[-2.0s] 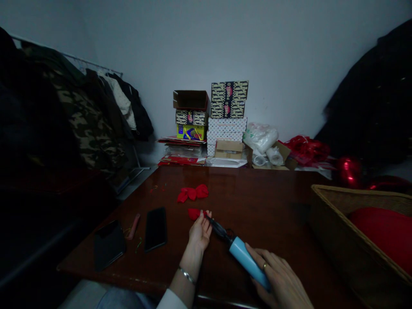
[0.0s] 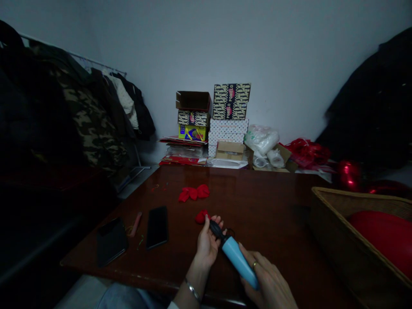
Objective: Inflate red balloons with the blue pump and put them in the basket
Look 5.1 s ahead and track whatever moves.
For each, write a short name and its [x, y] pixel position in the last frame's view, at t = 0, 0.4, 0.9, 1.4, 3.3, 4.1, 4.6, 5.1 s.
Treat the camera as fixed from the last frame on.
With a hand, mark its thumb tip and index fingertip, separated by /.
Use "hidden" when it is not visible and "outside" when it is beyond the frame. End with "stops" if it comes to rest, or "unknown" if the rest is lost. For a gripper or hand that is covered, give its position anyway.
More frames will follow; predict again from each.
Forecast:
blue hand pump: [234, 252] [232, 253] [231, 253] [228, 251] [245, 270] [235, 260] [240, 266] [245, 272]
red balloon: [202, 216] [200, 217] [201, 217] [199, 217] [196, 205] [199, 209] [190, 206] [196, 212]
left hand: [207, 217]/[214, 217] [209, 215]/[213, 216] [208, 214]/[213, 216] [204, 210]/[209, 219] [204, 211]/[208, 218] [205, 213]/[210, 221] [198, 210]/[202, 217] [205, 216]/[209, 224]
right hand: [252, 278]/[240, 247] [250, 280]/[238, 249] [247, 281]/[238, 250] [244, 278]/[235, 246] [267, 307]/[250, 269] [255, 294]/[240, 257] unknown

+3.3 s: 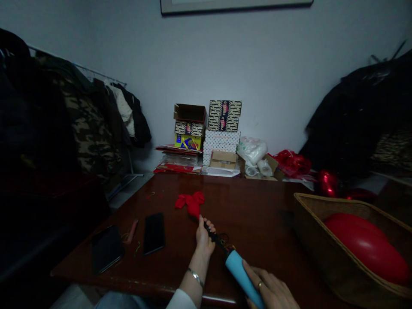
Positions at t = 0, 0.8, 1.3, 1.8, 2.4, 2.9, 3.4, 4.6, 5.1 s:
blue hand pump: [238, 267] [229, 258] [233, 263] [238, 268] [231, 262] [233, 264] [234, 265] hidden [231, 257]
right hand: [257, 298]/[242, 264] [246, 286]/[233, 254] unknown

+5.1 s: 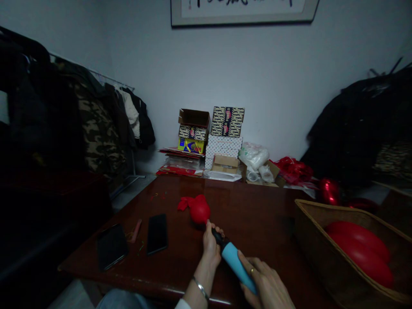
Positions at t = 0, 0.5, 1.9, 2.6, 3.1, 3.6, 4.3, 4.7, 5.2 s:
blue hand pump: [234, 257] [232, 256] [242, 270] [231, 255] [235, 265] [239, 268] [229, 251] [232, 258] [240, 267]
red balloon: [200, 212] [199, 207] [192, 211] [197, 212] [189, 216] [190, 211] [196, 208] [193, 208] [190, 209]
left hand: [209, 219]/[212, 227] [206, 218]/[213, 221] [201, 214]/[206, 221] [208, 217]/[209, 223] [197, 214]/[200, 221] [199, 213]/[203, 221] [206, 216]/[209, 220] [202, 215]/[205, 220] [199, 214]/[201, 219]
right hand: [250, 287]/[239, 256] [247, 284]/[238, 251] [260, 301]/[247, 266] [245, 281]/[237, 251] [254, 295]/[240, 262] [257, 299]/[244, 266] [245, 276]/[235, 246] [248, 286]/[238, 255] [260, 296]/[245, 264]

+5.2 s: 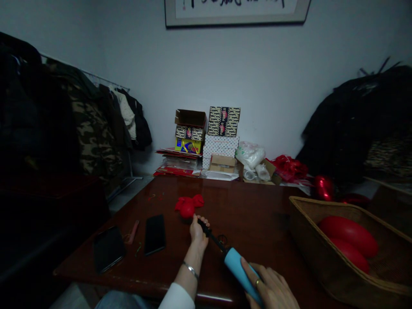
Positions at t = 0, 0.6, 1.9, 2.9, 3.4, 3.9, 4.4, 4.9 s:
blue hand pump: [236, 264] [225, 252] [239, 270] [231, 265] [239, 272] [227, 258] [223, 258] [229, 264]
red balloon: [187, 209] [194, 216] [189, 220] [188, 219] [185, 218] [190, 219] [189, 220] [184, 216]
left hand: [196, 214]/[198, 218] [202, 219]/[205, 225] [200, 223]/[202, 228] [199, 223]/[201, 228] [196, 221]/[198, 225] [201, 223]/[203, 228] [200, 224]/[203, 230] [194, 221]/[196, 227]
right hand: [255, 291]/[241, 260] [242, 273]/[229, 247] [260, 294]/[242, 265] [253, 291]/[237, 261] [262, 297]/[244, 267] [246, 282]/[231, 255] [242, 282]/[227, 254] unknown

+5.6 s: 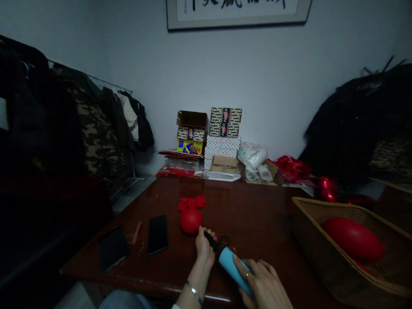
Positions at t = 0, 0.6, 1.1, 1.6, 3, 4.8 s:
blue hand pump: [230, 263] [227, 259] [240, 270] [232, 259] [240, 270] hidden
red balloon: [191, 221] [189, 219] [185, 215] [192, 214] [189, 210] [191, 209]
left hand: [203, 224]/[205, 231] [200, 223]/[202, 229] [196, 218]/[197, 222] [204, 220]/[206, 225] [200, 214]/[202, 219] [200, 212]/[205, 219]
right hand: [251, 286]/[233, 258] [246, 284]/[231, 255] [262, 297]/[246, 266] [250, 282]/[236, 255] [257, 298]/[245, 265] unknown

